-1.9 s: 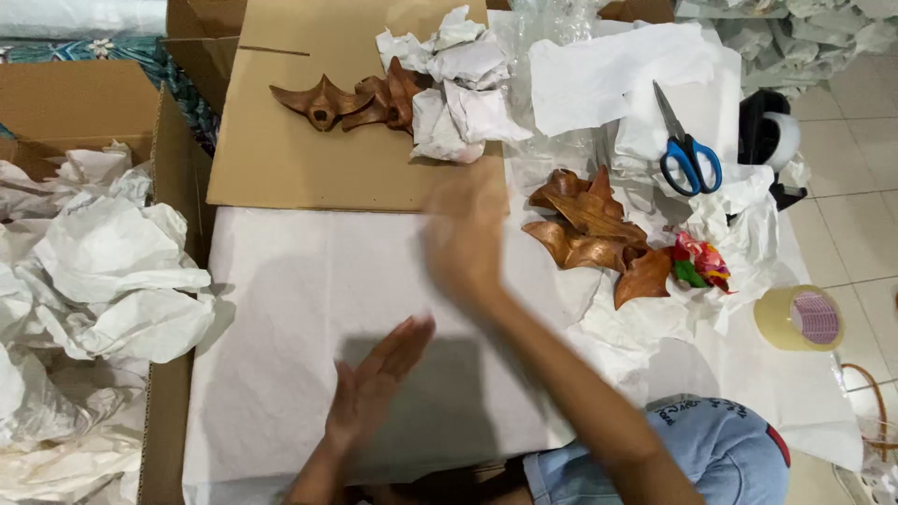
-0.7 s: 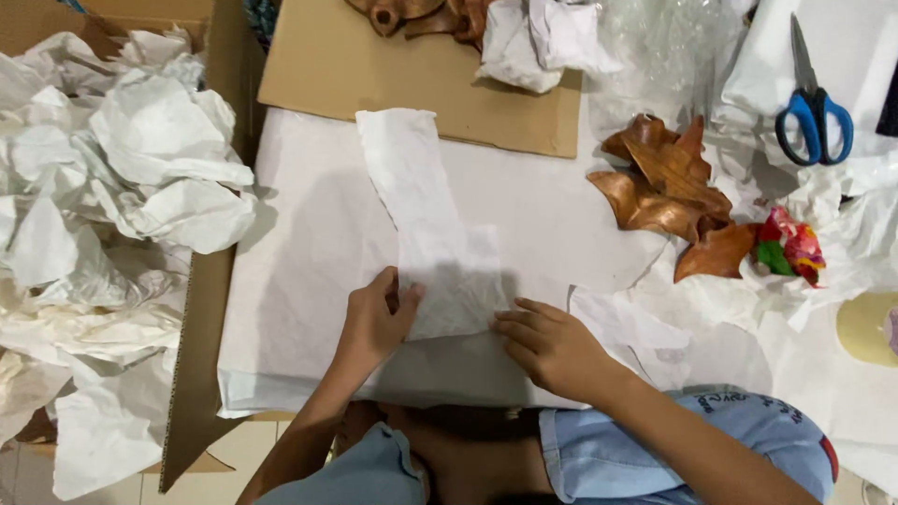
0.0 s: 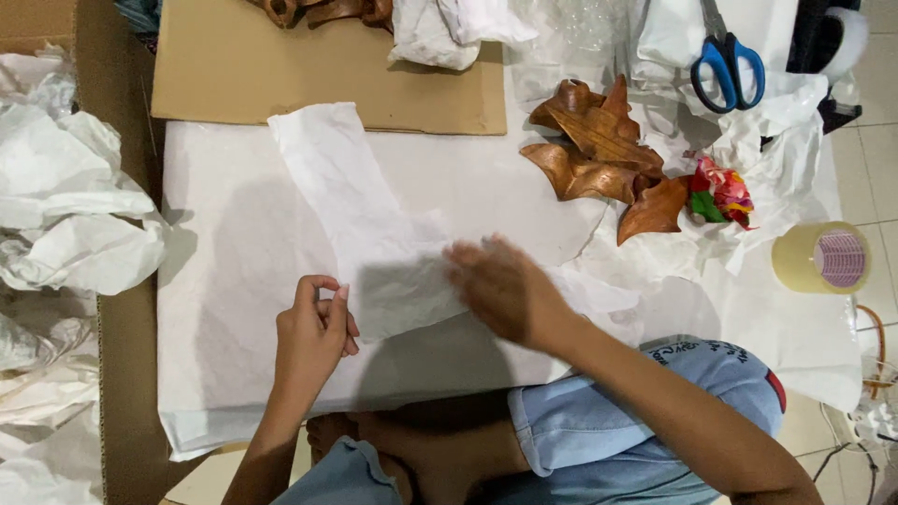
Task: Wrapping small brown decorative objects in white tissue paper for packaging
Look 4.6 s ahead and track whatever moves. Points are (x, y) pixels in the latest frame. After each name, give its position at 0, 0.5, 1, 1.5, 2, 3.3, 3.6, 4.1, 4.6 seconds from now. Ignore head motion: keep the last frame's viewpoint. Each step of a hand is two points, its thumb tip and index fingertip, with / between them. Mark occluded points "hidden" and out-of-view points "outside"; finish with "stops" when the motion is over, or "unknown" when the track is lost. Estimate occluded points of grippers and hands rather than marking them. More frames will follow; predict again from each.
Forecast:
narrow white tissue strip: (368, 231) (367, 232) (339, 204) (341, 201) (338, 200) (336, 199) (334, 200) (336, 196) (341, 194)
brown wooden manta ray carving: (603, 137) (584, 132) (401, 278) (375, 265) (378, 260) (379, 261) (379, 262) (392, 260) (388, 259)
left hand: (344, 291)/(341, 292) (353, 292)/(347, 297) (362, 307)/(355, 298) (366, 307)/(361, 302) (369, 306)/(360, 299) (393, 302)/(381, 287) (393, 290)/(380, 283) (386, 278)/(382, 284) (403, 275)/(421, 246)
right hand: (470, 285)/(452, 268) (578, 163)/(595, 114) (471, 272)/(469, 246) (390, 301)/(376, 260) (406, 284)/(381, 257) (424, 286)/(391, 262) (416, 279)/(394, 262) (441, 308)/(437, 274) (431, 288)/(434, 280)

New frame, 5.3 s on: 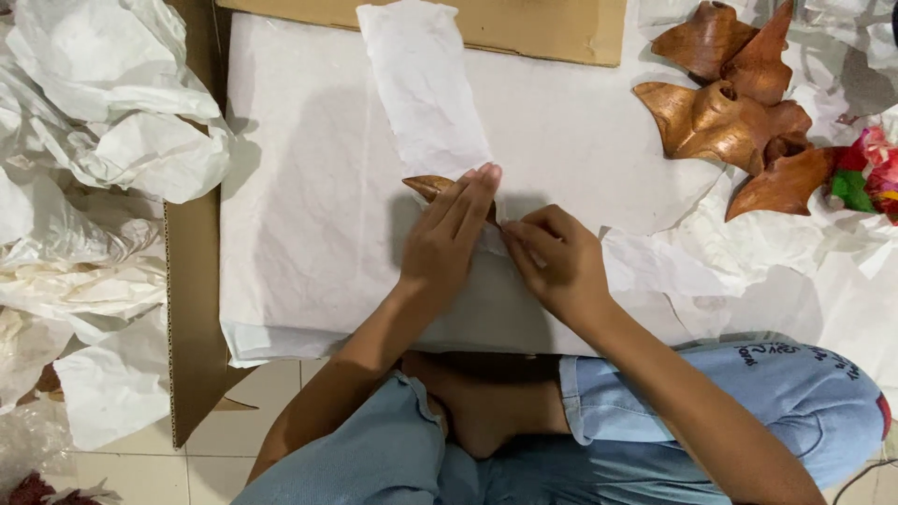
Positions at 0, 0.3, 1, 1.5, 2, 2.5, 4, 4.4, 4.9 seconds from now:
narrow white tissue strip: (432, 115) (447, 110) (468, 104) (485, 111) (484, 110) (484, 111) (493, 110) (485, 100) (499, 105)
left hand: (475, 208)/(501, 174) (487, 213)/(509, 186) (473, 212)/(504, 192) (473, 209)/(450, 208) (459, 232)/(457, 231) (471, 262)/(465, 229) (486, 271)/(488, 233) (488, 269)/(481, 227) (486, 267)/(481, 226)
right hand: (509, 235)/(507, 226) (497, 258)/(499, 235) (497, 280)/(482, 250) (491, 264)/(475, 250) (488, 268)/(473, 249) (485, 286)/(498, 268) (483, 255)/(486, 179) (472, 244)/(509, 135) (514, 180)/(551, 126)

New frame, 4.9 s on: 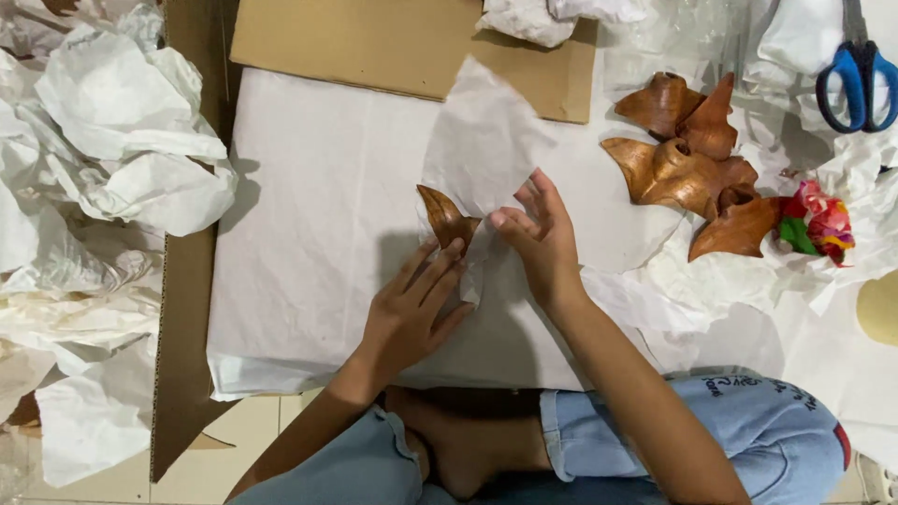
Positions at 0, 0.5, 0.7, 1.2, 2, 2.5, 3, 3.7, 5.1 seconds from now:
narrow white tissue strip: (484, 154) (437, 246) (430, 267) (414, 267) (423, 262) (425, 263) (487, 250) (487, 239) (435, 176)
brown wooden manta ray carving: (450, 223) hidden hidden hidden hidden hidden (448, 232) (448, 232) (455, 247)
left hand: (472, 300)/(467, 261) (470, 301)/(445, 294) (467, 302)/(445, 292) (443, 300)/(433, 281) (363, 289)/(396, 256) (364, 271)/(362, 236) (334, 300)/(367, 247) (438, 285)/(451, 272) (430, 299)/(438, 299)
right hand: (498, 220)/(531, 173) (492, 241)/(476, 244) (483, 254)/(474, 257) (461, 272)/(431, 257) (453, 286)/(429, 265) (466, 280)/(427, 265) (542, 221)/(543, 205) (498, 252)/(485, 205) (450, 278)/(490, 239)

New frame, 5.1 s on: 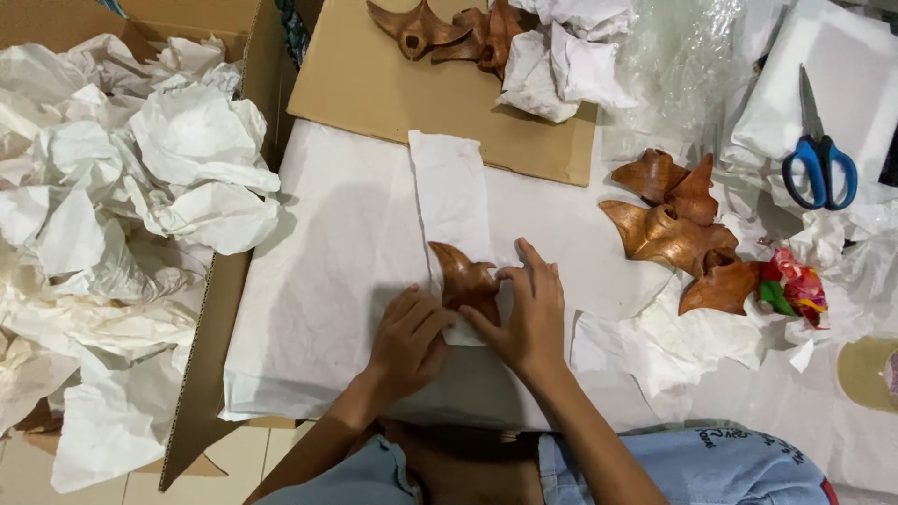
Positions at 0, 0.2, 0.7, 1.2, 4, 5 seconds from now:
narrow white tissue strip: (455, 217) (454, 265) (421, 268) (487, 211) hidden hidden
brown wooden manta ray carving: (467, 282) (492, 269) (509, 271) stops
large L-shaped white tissue sheet: hidden hidden hidden hidden (113, 398) (390, 209)
left hand: (442, 329)/(449, 329) (420, 337)/(424, 349) (403, 342)/(410, 353) (432, 330)/(432, 327) (102, 333)/(98, 341) (356, 247)/(366, 238)
right hand: (461, 311)/(500, 277) (480, 295)/(521, 270) (529, 285)/(510, 247) (531, 296)/(516, 274) unknown

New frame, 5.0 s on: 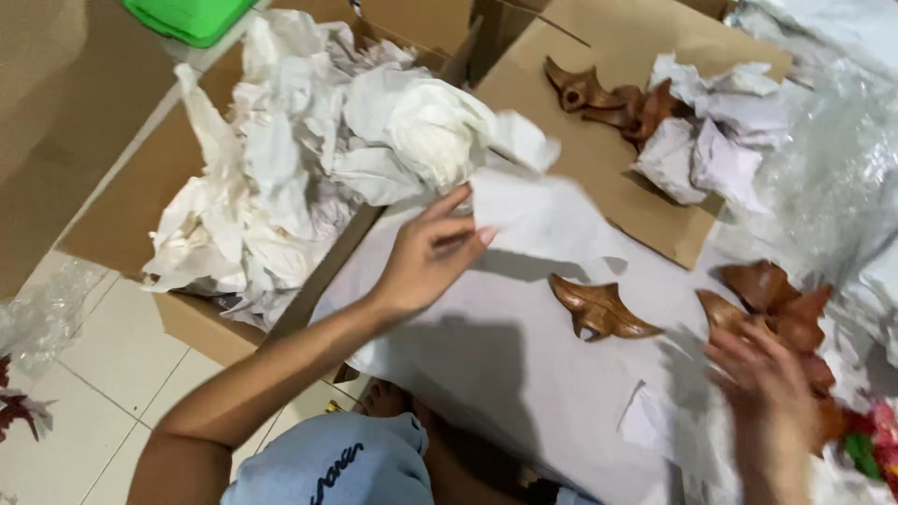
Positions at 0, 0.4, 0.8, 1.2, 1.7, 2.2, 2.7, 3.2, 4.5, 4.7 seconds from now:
large L-shaped white tissue sheet: (530, 217) (540, 280) (546, 301) (547, 306) (558, 270) (599, 273) (613, 274) (606, 266) stops
crumpled white tissue wad: (442, 129) (501, 163) (501, 163) (532, 200) (480, 104) (419, 155) (446, 163) (327, 74) (292, 127) (292, 127)
left hand: (489, 238)/(496, 235) (505, 327)/(492, 328) (535, 217)/(498, 141) (494, 244)/(553, 159) (472, 177)/(437, 92) (410, 165)/(396, 120) (413, 147)/(396, 134) (290, 148)/(346, 103) (512, 208)/(494, 187) (511, 207)/(488, 193)
right hand: (749, 357)/(739, 326) (583, 311)/(585, 280) (538, 332)/(554, 304) (558, 348)/(559, 303) (587, 334)/(607, 287) (654, 339)/(682, 287) (671, 347)/(702, 293) (671, 347)/(700, 288) (691, 340)/(739, 297) (702, 329)/(735, 296)

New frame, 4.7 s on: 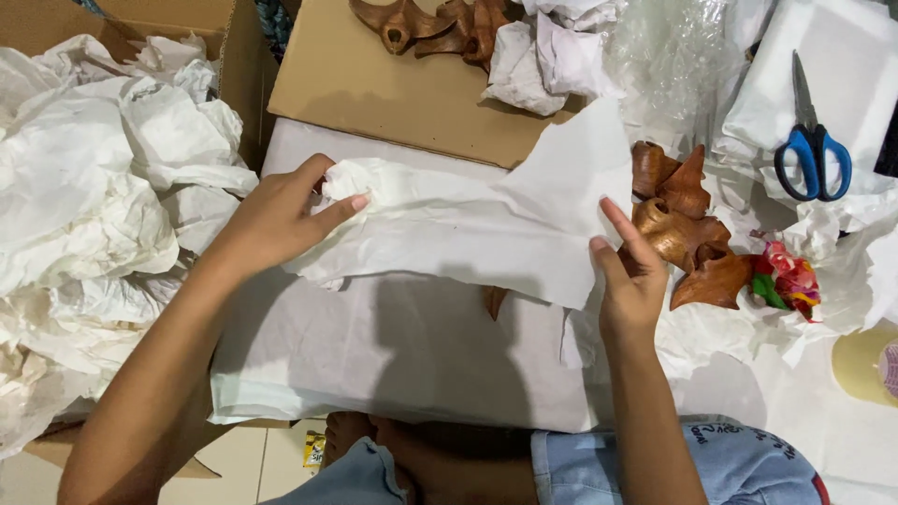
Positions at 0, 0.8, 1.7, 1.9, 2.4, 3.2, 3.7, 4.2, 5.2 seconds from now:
large L-shaped white tissue sheet: (477, 224) (490, 222) (466, 230) (429, 261) (363, 288) (344, 276) (356, 281) (378, 270) (385, 279)
left hand: (357, 206)/(332, 197) (376, 221)/(344, 218) (322, 197)/(326, 171) (264, 242)/(308, 234) (271, 260)/(283, 242) (344, 223)/(332, 234) (339, 215)/(335, 191) (352, 302)/(390, 267) (344, 300)/(380, 275)
right hand: (593, 248)/(611, 204) (564, 240)/(580, 215) (578, 245)/(612, 199) (567, 248)/(597, 199) (476, 238)/(453, 220) (410, 267)/(418, 240) (407, 302)/(422, 264) (413, 314)/(433, 265) (408, 276)/(422, 200)

